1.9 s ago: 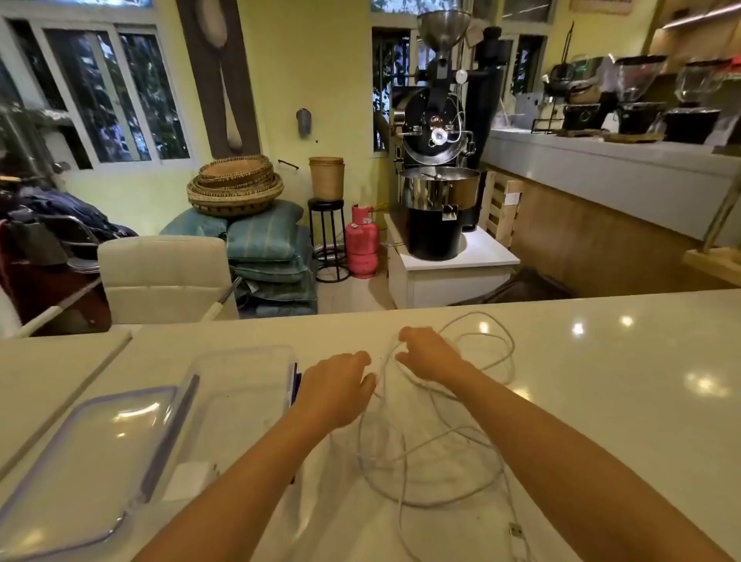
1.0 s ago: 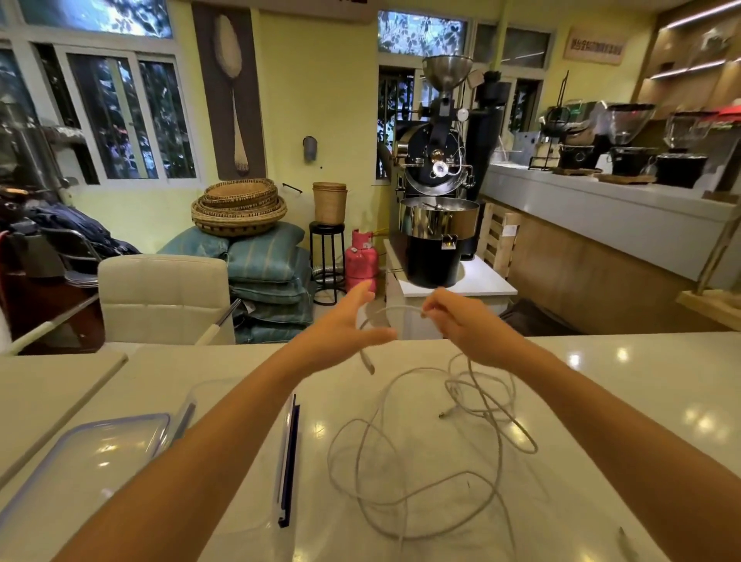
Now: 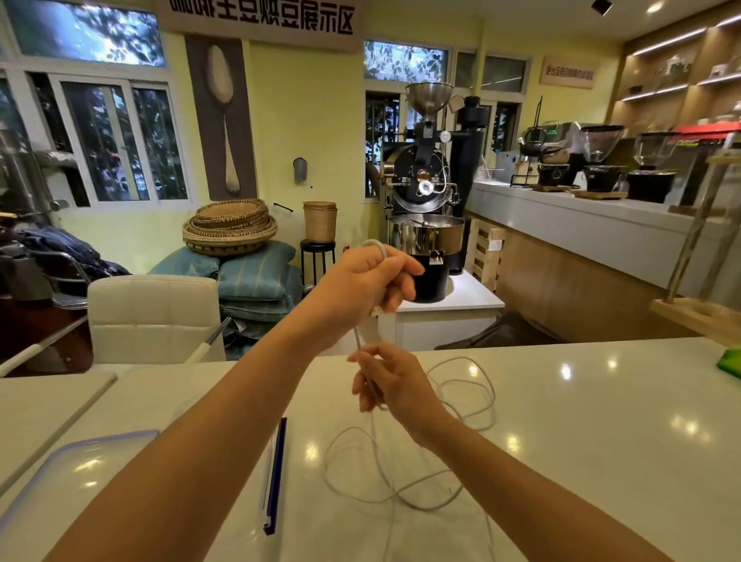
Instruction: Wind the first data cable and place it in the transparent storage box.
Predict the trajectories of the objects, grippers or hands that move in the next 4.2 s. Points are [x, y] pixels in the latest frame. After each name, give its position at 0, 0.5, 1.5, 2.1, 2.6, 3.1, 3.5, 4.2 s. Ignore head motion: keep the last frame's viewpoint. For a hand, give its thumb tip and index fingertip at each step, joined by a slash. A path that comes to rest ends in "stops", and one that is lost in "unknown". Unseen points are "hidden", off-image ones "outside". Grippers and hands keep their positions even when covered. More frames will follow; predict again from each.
thick white data cable: [380, 394] [397, 373] [376, 293] [382, 312] [389, 291] [346, 306] [380, 324] [339, 304]
left hand: [402, 255]/[423, 274] [361, 295]/[372, 315] [413, 270]/[419, 297] [366, 309]/[365, 351] [419, 269]/[432, 314] [367, 288]/[363, 306] [402, 346]/[392, 388] [371, 271]/[381, 299]
right hand: [355, 351]/[347, 362] [394, 381]/[379, 385] [368, 316]/[361, 335] [395, 308]/[402, 318] [387, 285]/[380, 302] [360, 351]/[356, 366] [402, 286]/[412, 287] [351, 377]/[329, 376]

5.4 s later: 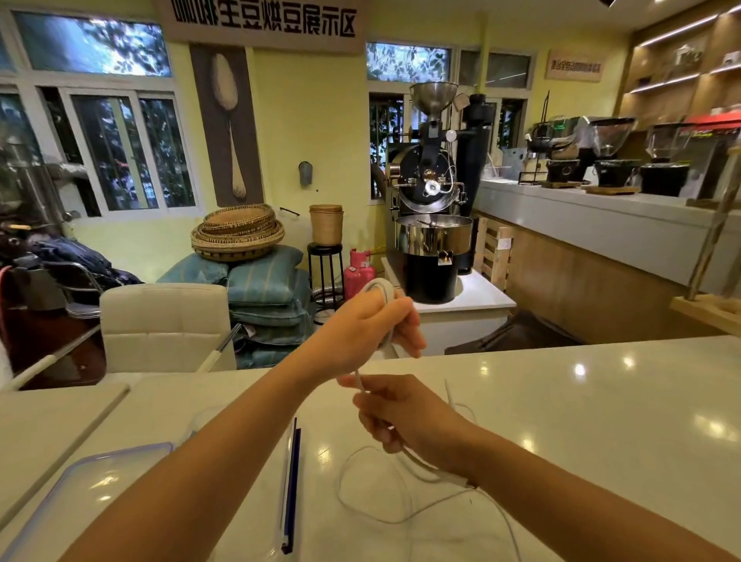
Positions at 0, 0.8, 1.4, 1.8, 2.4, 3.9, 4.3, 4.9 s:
thick white data cable: [380, 324] [393, 368] [392, 356] [383, 358] [372, 367] [335, 400] [286, 420] [234, 452]
left hand: [409, 299]/[419, 329] [418, 372]/[400, 411] [403, 311]/[387, 353] [392, 311]/[384, 345] [374, 331]/[390, 351] [321, 375]/[335, 379] [275, 387]/[281, 403] [235, 426]/[226, 427]
right hand: [351, 396]/[329, 386] [421, 325]/[426, 334] [389, 325]/[373, 340] [374, 348]/[366, 343] [373, 351]/[372, 357] [345, 366]/[339, 381] [303, 384]/[302, 406] [247, 458]/[253, 447]

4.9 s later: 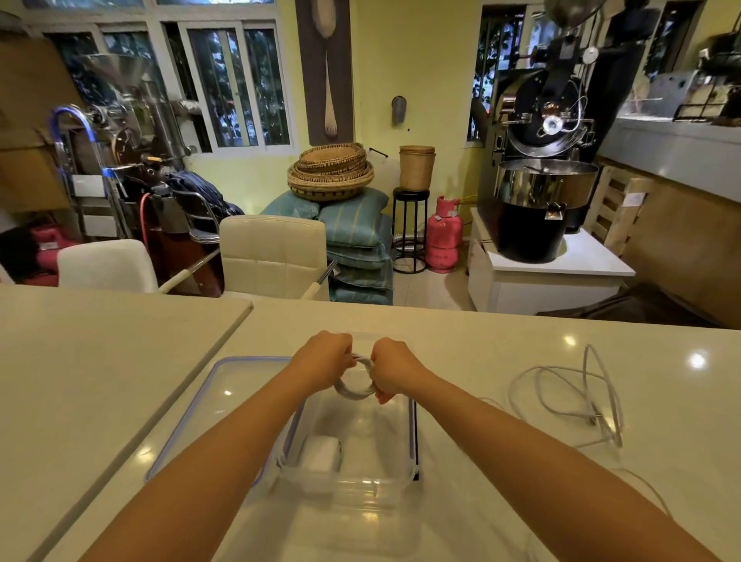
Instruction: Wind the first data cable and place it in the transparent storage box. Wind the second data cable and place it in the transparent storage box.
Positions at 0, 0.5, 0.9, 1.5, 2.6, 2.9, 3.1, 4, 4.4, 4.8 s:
thick white data cable: [570, 400] [570, 400] [570, 400] [570, 400] [570, 400] [570, 400] [570, 400] [586, 387] [594, 391] [579, 393]
left hand: [355, 353]/[346, 353] [336, 364]/[334, 357] [347, 367]/[342, 347] [334, 365]/[335, 353] [370, 322]/[376, 315] [500, 340]/[498, 340] [554, 371]/[551, 372] [552, 356]/[556, 355] [574, 349]/[587, 344] [568, 339]/[592, 333]
right hand: [367, 385]/[370, 376] [353, 373]/[360, 364] [349, 378]/[359, 375] [349, 390]/[356, 371] [443, 323]/[427, 291] [609, 342]/[597, 322] [640, 377]/[631, 362] [645, 382]/[632, 374] [618, 339]/[602, 321] [585, 348]/[577, 349]

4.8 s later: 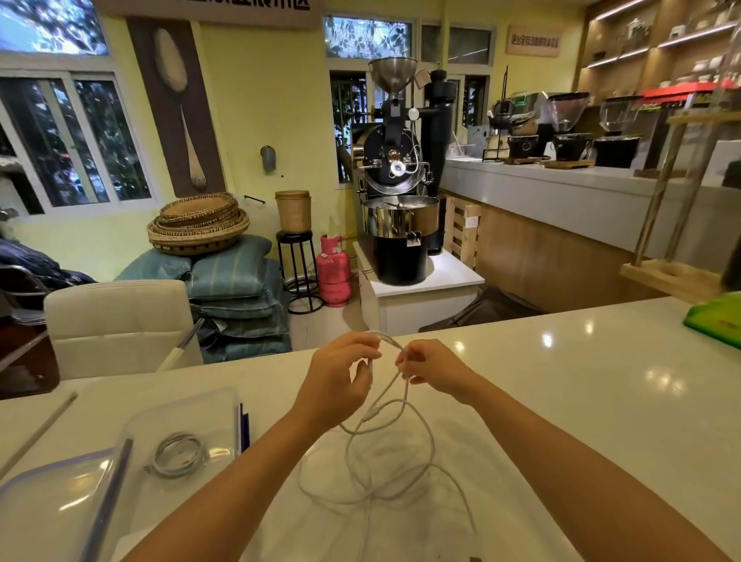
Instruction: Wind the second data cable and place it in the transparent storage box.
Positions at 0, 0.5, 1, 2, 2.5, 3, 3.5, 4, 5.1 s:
thick white data cable: [388, 406] [404, 374] [418, 375] [402, 412] [388, 348] [369, 372] [374, 349] [391, 331] [356, 381]
left hand: [363, 362]/[379, 352] [353, 395]/[347, 364] [400, 285]/[414, 255] [311, 288]/[297, 286] [209, 265]/[201, 280] [170, 309]/[169, 335] [275, 277]/[281, 304] [362, 256]/[390, 284] [372, 260]/[398, 289]
right hand: [397, 363]/[393, 365] [429, 278]/[422, 279] [388, 222]/[376, 227] [402, 438]/[390, 439] [459, 335]/[480, 355] [528, 334]/[519, 333] [468, 325]/[461, 340] [385, 298]/[395, 233] [348, 261]/[320, 274]

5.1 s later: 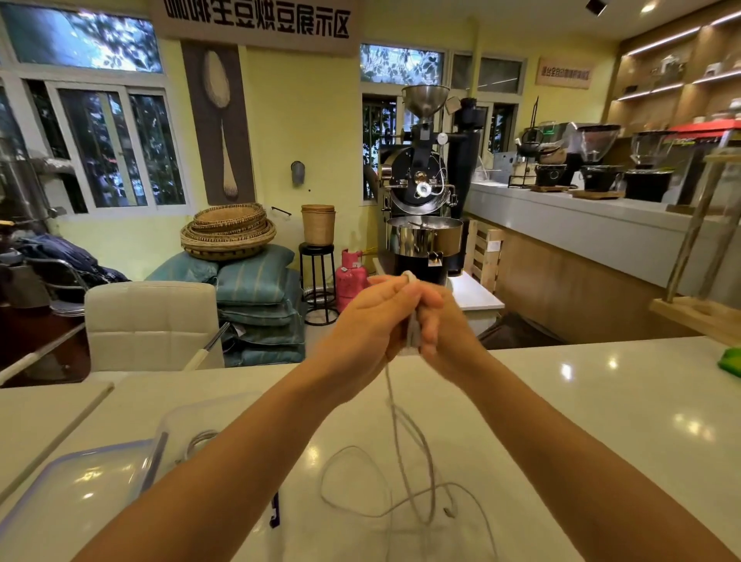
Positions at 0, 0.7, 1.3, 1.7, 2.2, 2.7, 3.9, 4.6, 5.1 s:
thick white data cable: [397, 394] [436, 392] [438, 383] [432, 350] [434, 350] [394, 276] [335, 253] [367, 288] [337, 305]
thin white data cable: [390, 508] [390, 508] [468, 480] [524, 452] [489, 464] [480, 485] [592, 485] [578, 463] [525, 449]
left hand: [419, 281]/[444, 309] [383, 310]/[373, 326] [404, 371]/[396, 392] [402, 374]/[411, 401] [442, 335]/[455, 359] [377, 194]/[394, 206] [182, 120]/[220, 133] [343, 299]/[353, 321] [307, 361]/[318, 355]
right hand: [392, 280]/[366, 290] [405, 388]/[399, 396] [479, 375]/[472, 375] [474, 317]/[468, 302] [439, 305]/[425, 308] [382, 370]/[381, 385] [459, 343]/[462, 363] [434, 298]/[428, 317] [417, 300]/[419, 321]

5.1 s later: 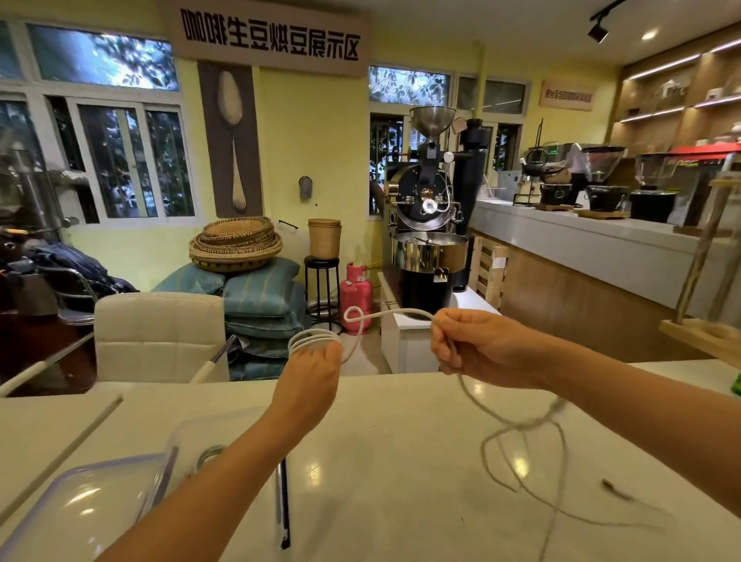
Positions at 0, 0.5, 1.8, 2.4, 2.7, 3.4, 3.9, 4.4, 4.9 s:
thick white data cable: [353, 322] [339, 345] [357, 319] [379, 316] [339, 324] [391, 380] [397, 345] [375, 328] [334, 316]
thin white data cable: [550, 475] [508, 446] [570, 461] stops
left hand: [320, 377]/[331, 371] [341, 350]/[330, 364] [344, 347]/[353, 363] [381, 274]/[398, 291] [354, 286]/[359, 303] [395, 353]/[419, 384] [415, 330]/[421, 349] [391, 298]/[398, 318] [353, 280]/[360, 295]
right hand: [434, 320]/[436, 341] [491, 274]/[487, 301] [480, 326]/[467, 323] [349, 362]/[345, 382] [357, 406]/[339, 381] [449, 269]/[432, 261] [386, 321]/[374, 374] [336, 394]/[331, 391] [324, 412]/[314, 414]

